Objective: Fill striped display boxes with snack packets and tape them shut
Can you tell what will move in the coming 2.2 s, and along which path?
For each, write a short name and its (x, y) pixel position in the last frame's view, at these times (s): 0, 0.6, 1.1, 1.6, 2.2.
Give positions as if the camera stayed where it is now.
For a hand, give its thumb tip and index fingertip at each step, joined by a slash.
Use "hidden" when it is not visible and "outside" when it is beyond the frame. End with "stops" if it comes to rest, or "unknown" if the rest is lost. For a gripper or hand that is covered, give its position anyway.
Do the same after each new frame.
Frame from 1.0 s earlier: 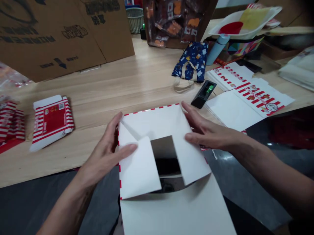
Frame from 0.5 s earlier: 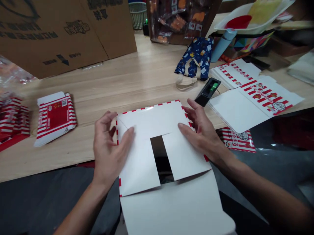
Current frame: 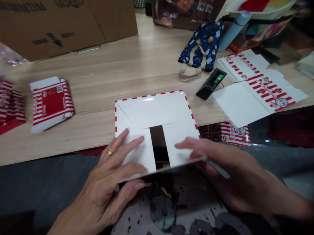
red-and-white striped display box: (156, 138) (156, 133) (160, 132) hidden (134, 89)
left hand: (136, 175)/(147, 158) (141, 169)/(149, 142) (95, 145)/(110, 123) unknown
right hand: (210, 173)/(199, 155) (185, 163)/(164, 138) (198, 128)/(194, 98) (185, 24)/outside (180, 69)/(177, 72)

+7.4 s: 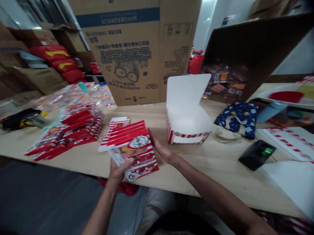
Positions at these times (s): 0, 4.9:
stack of striped snack packets: (133, 151) (192, 127)
left hand: (135, 159)/(129, 149) (196, 115)/(193, 110)
right hand: (151, 147)/(144, 126) (203, 92)/(196, 70)

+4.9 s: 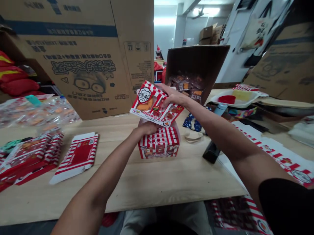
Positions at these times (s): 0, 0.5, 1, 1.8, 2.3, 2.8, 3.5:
red-and-white striped display box: (159, 140) (159, 140) (160, 141) (164, 144) (166, 140) (165, 137) (166, 136)
stack of striped snack packets: (157, 104) (159, 112) (160, 117) (163, 122) (156, 120) (159, 118) (160, 119)
right hand: (162, 105)/(155, 85) (163, 114)/(154, 94) (165, 121)/(154, 103) (168, 126)/(157, 106) (163, 125)/(152, 109) (156, 128)/(147, 118) (167, 113)/(158, 107)

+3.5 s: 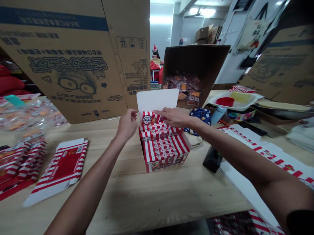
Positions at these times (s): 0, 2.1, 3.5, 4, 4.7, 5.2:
red-and-white striped display box: (164, 145) (165, 201) (163, 198) (161, 197) (158, 152) (158, 151)
stack of striped snack packets: (164, 148) (164, 148) (166, 222) (164, 222) (160, 157) hidden
stack of striped snack packets: (158, 125) (148, 182) (161, 176) (161, 175) (158, 139) hidden
left hand: (136, 121)/(137, 116) (130, 189)/(134, 161) (150, 224)/(152, 200) (150, 198)/(155, 187) (143, 140)/(141, 130) (141, 140)/(141, 139)
right hand: (165, 119)/(155, 112) (138, 170)/(131, 167) (183, 224)/(171, 191) (183, 196)/(174, 183) (174, 138)/(172, 126) (175, 135)/(171, 132)

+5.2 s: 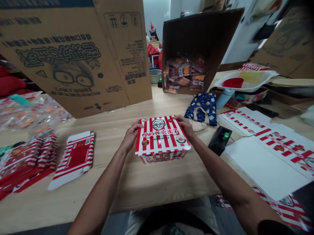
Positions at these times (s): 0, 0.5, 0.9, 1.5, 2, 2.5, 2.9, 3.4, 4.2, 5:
left hand: (143, 129)/(143, 128) (155, 164)/(152, 140) (154, 152)/(153, 140) (150, 157)/(156, 144) (156, 156)/(166, 144) (168, 147)/(176, 138) (169, 147)/(176, 138) (172, 148)/(172, 147) (165, 150)/(169, 144) (175, 146)/(172, 147)
right hand: (177, 122)/(173, 120) (172, 146)/(168, 131) (176, 148)/(169, 138) (186, 151)/(172, 143) (186, 151)/(174, 145) (228, 148)/(226, 144) (226, 142)/(225, 142) unknown

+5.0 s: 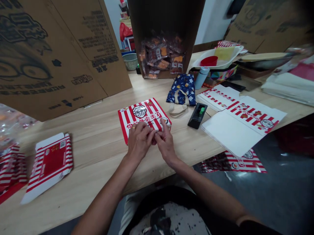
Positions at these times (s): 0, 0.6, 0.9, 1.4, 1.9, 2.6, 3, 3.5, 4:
left hand: (154, 131)/(152, 132) (111, 131)/(117, 133) (128, 135)/(127, 130) (137, 140)/(137, 132) (142, 138)/(140, 131) (146, 134)/(144, 130) (147, 136)/(144, 136) (140, 140)/(140, 133) (142, 138)/(144, 134)
right hand: (154, 133)/(161, 118) (174, 111)/(166, 113) (159, 114)/(156, 117) (160, 116)/(156, 118) (201, 126)/(202, 121) (200, 121)/(199, 120) (195, 128)/(196, 126) (144, 138)/(144, 123) (146, 137)/(151, 120)

